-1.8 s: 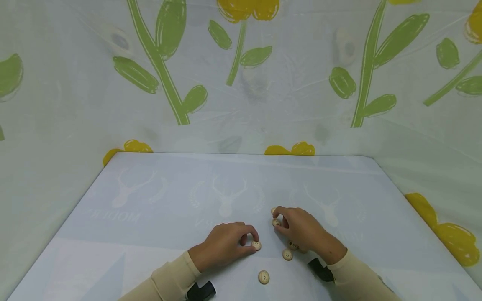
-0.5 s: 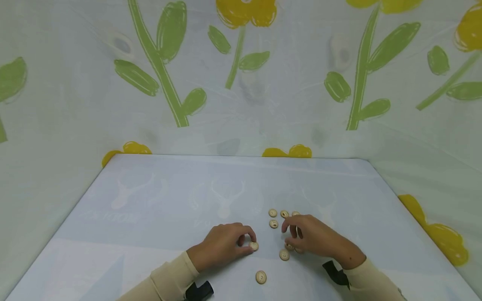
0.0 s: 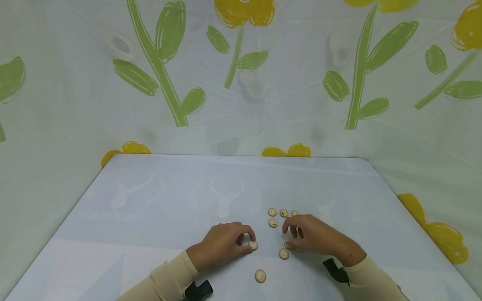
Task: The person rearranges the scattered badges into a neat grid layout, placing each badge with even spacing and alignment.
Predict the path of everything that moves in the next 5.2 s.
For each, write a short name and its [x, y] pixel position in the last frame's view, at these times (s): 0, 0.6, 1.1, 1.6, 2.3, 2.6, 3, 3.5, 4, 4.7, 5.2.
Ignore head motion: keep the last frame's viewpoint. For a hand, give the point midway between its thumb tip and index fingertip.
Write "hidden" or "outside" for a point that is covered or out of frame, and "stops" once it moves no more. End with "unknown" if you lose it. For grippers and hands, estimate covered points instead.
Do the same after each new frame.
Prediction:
round wooden badge with dark mark: [288, 245] [289, 244] [289, 243] [289, 244] [286, 239] [286, 237] [285, 234] [286, 229] [286, 225] stops
right hand: [283, 242] [285, 246] [285, 247] [285, 247] [284, 243] [284, 240] [282, 236] [283, 231] [283, 228] stops

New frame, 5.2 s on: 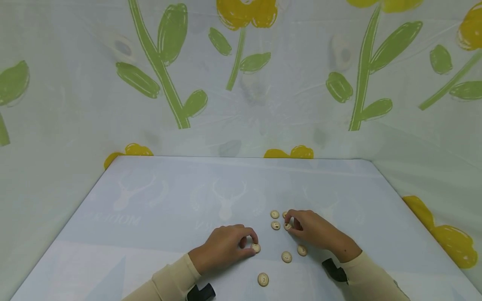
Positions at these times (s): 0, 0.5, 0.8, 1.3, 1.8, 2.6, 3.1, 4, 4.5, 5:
right hand: [285, 228] [285, 228] [285, 229] [284, 234] [284, 248] [285, 260] stops

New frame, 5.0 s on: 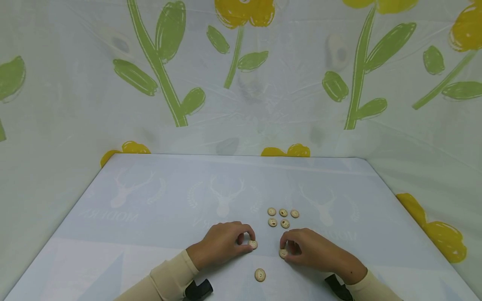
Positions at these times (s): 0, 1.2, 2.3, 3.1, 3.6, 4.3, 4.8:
round wooden badge: [283, 253] [292, 234] [296, 227] stops
right hand: [281, 256] [291, 237] [295, 229] [295, 227] [296, 227] [298, 236] [297, 248]

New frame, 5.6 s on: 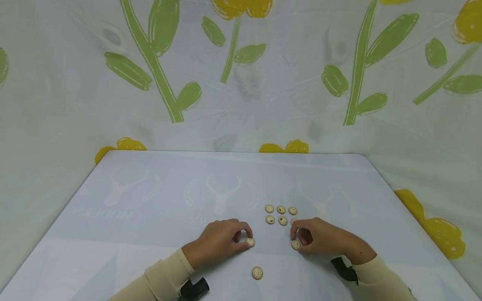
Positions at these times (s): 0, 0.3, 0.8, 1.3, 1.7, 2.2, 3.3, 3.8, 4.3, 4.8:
round wooden badge: [295, 244] [296, 244] [295, 244] [297, 238] [298, 236] [298, 235] [297, 234] hidden hidden hidden
right hand: [294, 247] [294, 248] [293, 247] [295, 241] [295, 238] [296, 237] [293, 236] [287, 242] [275, 251] [267, 259]

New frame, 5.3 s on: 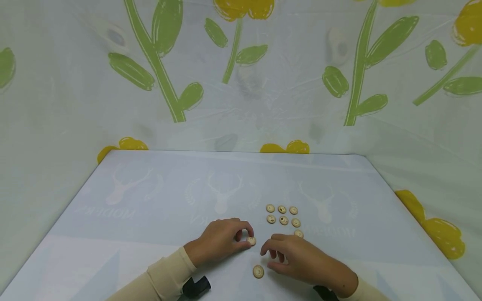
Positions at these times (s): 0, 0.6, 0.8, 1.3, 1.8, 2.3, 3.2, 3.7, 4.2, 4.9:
round wooden badge: [258, 272] [258, 272] [258, 272] [258, 272] [258, 272] [258, 274] [259, 274] [260, 275] [263, 269] [270, 256]
right hand: [263, 263] [258, 271] [257, 272] [257, 273] [258, 273] [257, 276] [257, 276] [258, 277] [261, 272] [269, 259]

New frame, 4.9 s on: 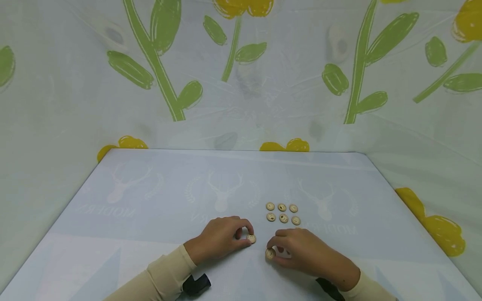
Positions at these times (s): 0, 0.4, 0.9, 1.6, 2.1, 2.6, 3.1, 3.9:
round wooden badge: [270, 254] [273, 249] [278, 241] [284, 234] [285, 231] stops
right hand: [269, 257] [273, 253] [277, 245] [282, 237] stops

